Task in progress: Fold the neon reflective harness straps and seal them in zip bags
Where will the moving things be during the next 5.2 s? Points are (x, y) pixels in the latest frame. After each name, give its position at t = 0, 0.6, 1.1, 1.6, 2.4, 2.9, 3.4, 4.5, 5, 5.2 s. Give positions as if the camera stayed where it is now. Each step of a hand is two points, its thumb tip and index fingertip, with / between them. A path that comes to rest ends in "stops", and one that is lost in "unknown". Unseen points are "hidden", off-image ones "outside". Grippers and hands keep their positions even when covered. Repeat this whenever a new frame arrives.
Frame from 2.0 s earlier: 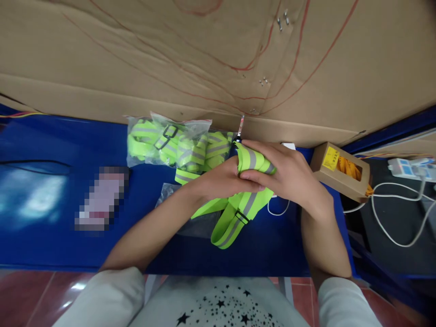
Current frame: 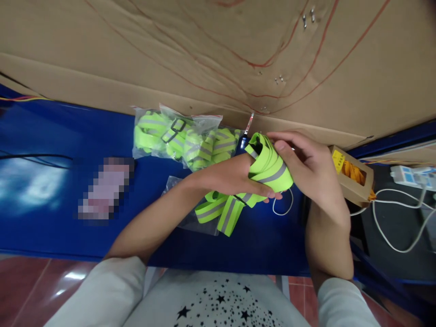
neon reflective harness strap: (261, 176) (282, 166) (278, 173) (270, 163) (273, 165) (259, 168) (288, 155) (317, 138) (286, 158) (280, 150)
left hand: (280, 199)/(282, 194) (284, 210)/(288, 206) (274, 199)/(285, 197) (273, 190)/(285, 191) (277, 196)/(290, 197) (276, 189)/(281, 181) (287, 194)/(283, 180) (267, 162)/(267, 162) (285, 194)/(279, 177) (274, 185)/(267, 174)
right hand: (277, 148)/(265, 138) (291, 143)/(290, 130) (279, 137)/(269, 142) (302, 131)/(262, 141) (289, 137)/(280, 124) (254, 166)/(256, 135) (287, 139)/(303, 114) (329, 128)/(336, 111) (285, 158)/(300, 124) (292, 141)/(292, 130)

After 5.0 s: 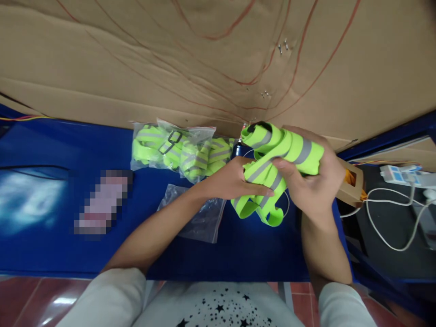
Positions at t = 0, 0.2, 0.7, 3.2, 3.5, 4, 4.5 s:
neon reflective harness strap: (274, 163) (269, 156) (262, 175) (256, 175) (260, 166) (256, 161) (252, 166)
left hand: (276, 197)/(270, 181) (266, 188)/(260, 179) (267, 198)/(262, 192) (246, 173)/(270, 165) (264, 178)/(263, 152) (268, 183)/(259, 142) (266, 182)/(246, 120)
right hand: (271, 163)/(280, 134) (277, 147)/(277, 138) (269, 149)/(271, 136) (252, 143)/(238, 161) (295, 131)/(249, 133) (261, 141)/(254, 136) (239, 188)/(235, 155)

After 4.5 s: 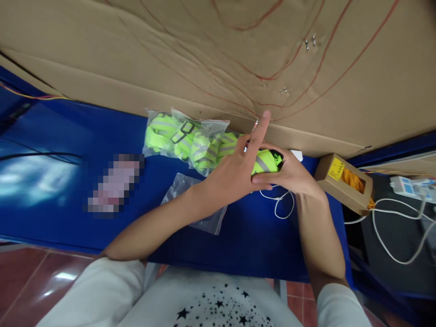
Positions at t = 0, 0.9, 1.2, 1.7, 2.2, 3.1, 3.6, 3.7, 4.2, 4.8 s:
neon reflective harness strap: (264, 162) (261, 196) (250, 202) (248, 199) (249, 203) (243, 206) (237, 213) (235, 218) (232, 227) (232, 231)
clear zip bag: (196, 204) (209, 199) (209, 201) (207, 199) (212, 201) (216, 200) (227, 214) (229, 219) (229, 226) (232, 228)
left hand: (276, 179)/(263, 115) (241, 215)/(245, 175) (244, 219)/(250, 186) (248, 214)/(255, 186) (244, 217)/(252, 181) (250, 215)/(249, 197) (259, 213)/(250, 200) (262, 215)/(256, 202) (257, 212)/(253, 187) (247, 207)/(250, 193)
right hand: (249, 182)/(247, 150) (259, 193)/(264, 183) (245, 204)/(250, 190) (245, 201)/(247, 189) (251, 202)/(249, 195) (253, 209)/(247, 202) (254, 201)/(252, 196) (252, 204)/(249, 202) (252, 218)/(244, 201) (256, 224)/(254, 220)

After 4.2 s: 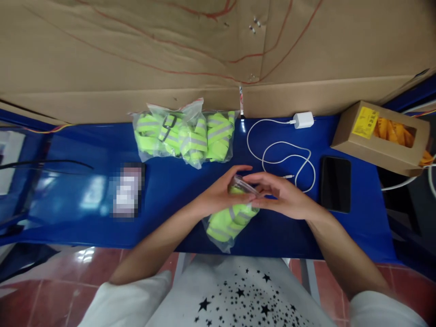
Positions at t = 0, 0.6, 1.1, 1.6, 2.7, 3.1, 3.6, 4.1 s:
neon reflective harness strap: (232, 218) (232, 222) (232, 225) (222, 225) (221, 203) (225, 202) (222, 203) (220, 212)
clear zip bag: (232, 215) (233, 216) (238, 221) (229, 220) (224, 196) (227, 195) (224, 197) (224, 206)
left hand: (257, 198)/(253, 170) (244, 195)/(250, 176) (247, 194)/(250, 207) (243, 200)/(249, 202) (222, 166)/(229, 174) (221, 166)/(228, 170) (228, 172)/(232, 163) (236, 187)/(238, 171)
right hand: (251, 206)/(241, 188) (258, 211)/(256, 207) (251, 198)/(244, 185) (258, 190)/(247, 189) (253, 188)/(258, 189) (254, 183)/(259, 184) (259, 193)/(246, 185) (253, 195)/(250, 192)

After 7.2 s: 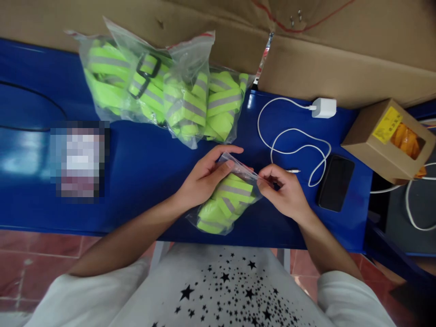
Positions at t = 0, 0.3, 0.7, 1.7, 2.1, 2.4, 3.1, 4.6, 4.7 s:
neon reflective harness strap: (225, 203) (227, 207) (230, 210) (236, 219) (237, 220) (237, 222) (250, 172) (283, 121) (283, 121)
clear zip bag: (228, 196) (228, 200) (231, 203) (236, 214) (238, 214) (237, 217) (252, 163) (283, 121) (283, 121)
zip bag with neon harness inside: (187, 97) (187, 97) (187, 97) (187, 97) (187, 97) (187, 97) (187, 97) (215, 172) (209, 173)
left hand: (238, 162)/(242, 153) (240, 166)/(245, 155) (243, 175)/(249, 157) (251, 208)/(260, 162) (248, 182)/(249, 180) (247, 182)/(247, 184) (243, 178)/(242, 148) (192, 180)/(197, 176) (229, 206)/(223, 205)
right hand: (258, 181)/(260, 184) (256, 181)/(258, 184) (257, 181)/(259, 185) (253, 188)/(255, 188) (252, 186)/(252, 183) (251, 188)/(249, 185) (260, 190)/(260, 161) (230, 193)/(241, 194) (232, 201)/(233, 201)

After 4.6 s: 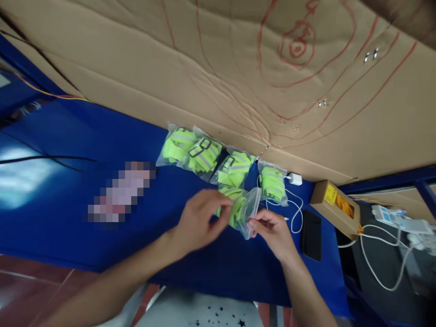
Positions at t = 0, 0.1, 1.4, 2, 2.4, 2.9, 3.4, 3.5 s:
zip bag with neon harness inside: (237, 207) (232, 208) (235, 213) (243, 222) (253, 235) (255, 236) (256, 241) (254, 238)
left hand: (229, 207)/(234, 205) (248, 228)/(244, 228) (233, 228)/(238, 231) (228, 233)/(255, 211) (238, 238)/(257, 221) (241, 234)/(258, 218) (243, 233)/(264, 227) (242, 233)/(263, 225)
right hand: (247, 221)/(251, 226) (246, 229)/(245, 231) (257, 232)/(260, 242) (260, 237)/(263, 249) (262, 250)/(258, 228) (261, 252)/(255, 226) (252, 249)/(252, 241) (251, 243)/(250, 237)

